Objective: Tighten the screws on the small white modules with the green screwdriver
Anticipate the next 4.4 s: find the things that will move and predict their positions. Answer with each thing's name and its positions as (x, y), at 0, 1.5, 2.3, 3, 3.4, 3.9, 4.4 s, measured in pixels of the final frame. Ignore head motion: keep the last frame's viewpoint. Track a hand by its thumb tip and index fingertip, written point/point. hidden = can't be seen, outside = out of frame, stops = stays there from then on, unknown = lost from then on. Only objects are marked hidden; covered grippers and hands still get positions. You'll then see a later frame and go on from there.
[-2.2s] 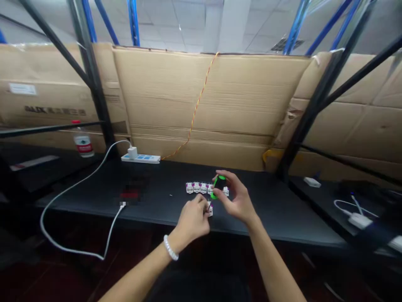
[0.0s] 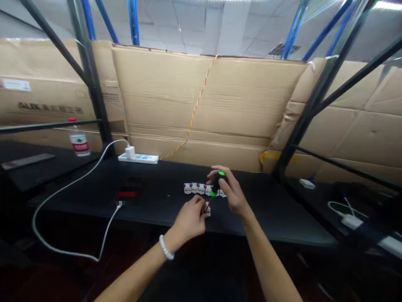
green and black screwdriver: (215, 190) (214, 182) (214, 190) (225, 192) (258, 199) (257, 199) (245, 196)
right hand: (218, 180)/(211, 169) (207, 174)/(208, 166) (209, 182)/(212, 173) (229, 177)/(234, 171) (266, 181)/(273, 178) (263, 182)/(269, 178) (251, 181)/(254, 178)

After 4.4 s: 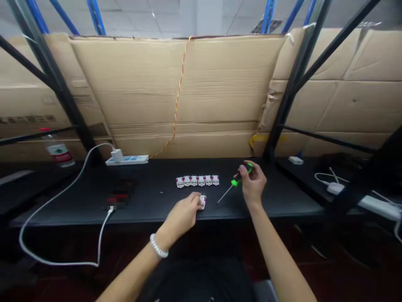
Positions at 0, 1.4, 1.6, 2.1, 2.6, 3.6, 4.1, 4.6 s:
green and black screwdriver: (236, 180) (231, 184) (231, 184) (234, 178) (225, 181) stops
left hand: (197, 205)/(202, 205) (198, 204)/(204, 202) (199, 203)/(202, 202) (161, 195)/(165, 190) (160, 193)/(163, 191) (195, 195)/(198, 200) (200, 198)/(202, 204) (201, 200)/(203, 207)
right hand: (240, 165)/(243, 162) (234, 168)/(238, 164) (233, 168)/(237, 164) (240, 165)/(244, 162) (229, 168)/(234, 164) stops

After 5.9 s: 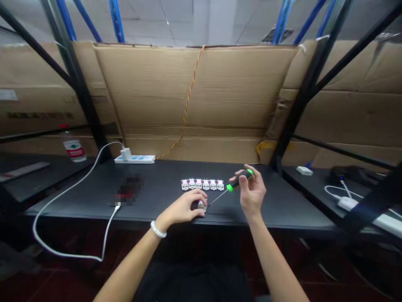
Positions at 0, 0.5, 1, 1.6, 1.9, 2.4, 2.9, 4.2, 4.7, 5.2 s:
green and black screwdriver: (231, 187) (227, 189) (226, 188) (226, 189) (222, 191) (243, 185) (307, 190) (335, 202) (336, 201) (332, 198)
left hand: (206, 214)/(207, 209) (206, 213)/(206, 209) (207, 211)/(206, 210) (206, 210)/(206, 211) (206, 209)/(206, 211) (208, 208)/(208, 210) (225, 193)/(228, 195) (241, 175)/(247, 177) (241, 174)/(248, 179) (239, 175)/(244, 178)
right hand: (240, 175)/(244, 167) (235, 177)/(239, 168) (234, 177)/(238, 168) (233, 178)/(238, 168) (218, 186)/(225, 171) (251, 174)/(257, 165) (338, 176)/(332, 174) (375, 191)/(369, 188) (377, 190)/(371, 187) (371, 186)/(368, 183)

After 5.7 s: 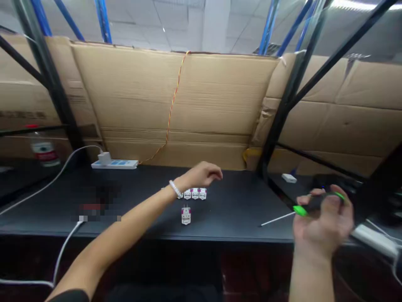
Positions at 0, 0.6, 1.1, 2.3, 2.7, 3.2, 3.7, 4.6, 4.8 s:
green and black screwdriver: (302, 210) (243, 199) (245, 200) (222, 200) (207, 197) (202, 196) (199, 198) (195, 199) (193, 199)
left hand: (215, 177)/(221, 182) (189, 218)/(188, 219) (189, 219)/(189, 219) (189, 221)/(189, 222) stops
right hand: (331, 193)/(333, 187) (259, 181)/(262, 173) (259, 181)/(262, 174) (232, 184)/(237, 176) (214, 182)/(219, 174) (205, 182)/(211, 173) (198, 183)/(204, 173) (194, 189)/(201, 177) (203, 188)/(197, 176)

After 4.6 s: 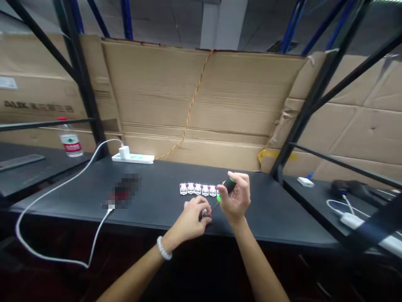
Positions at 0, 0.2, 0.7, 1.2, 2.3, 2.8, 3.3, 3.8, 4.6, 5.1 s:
green and black screwdriver: (220, 195) (219, 196) (217, 193) (218, 193) (218, 197) (221, 197) (221, 194) (225, 198) (222, 197) (227, 202)
right hand: (219, 186)/(226, 174) (229, 186)/(223, 174) (223, 182)/(219, 169) (221, 182)/(218, 168) (224, 189)/(220, 174) (229, 191)/(223, 174) (228, 188)/(225, 170) (234, 191)/(231, 174) (220, 183)/(225, 175) (230, 195)/(233, 182)

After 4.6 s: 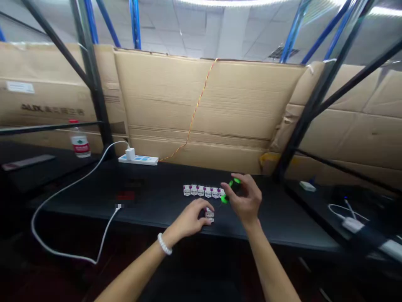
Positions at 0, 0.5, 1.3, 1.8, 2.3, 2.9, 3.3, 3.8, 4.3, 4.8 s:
green and black screwdriver: (225, 197) (230, 203) stops
right hand: (223, 184)/(228, 177) (232, 196)/(236, 184) (231, 193)/(233, 180) (231, 192)/(233, 179) (234, 194)/(237, 184) (232, 193)/(234, 177) (231, 196)/(235, 183) (231, 193)/(234, 182) (237, 193)/(238, 186) (234, 196)/(236, 181)

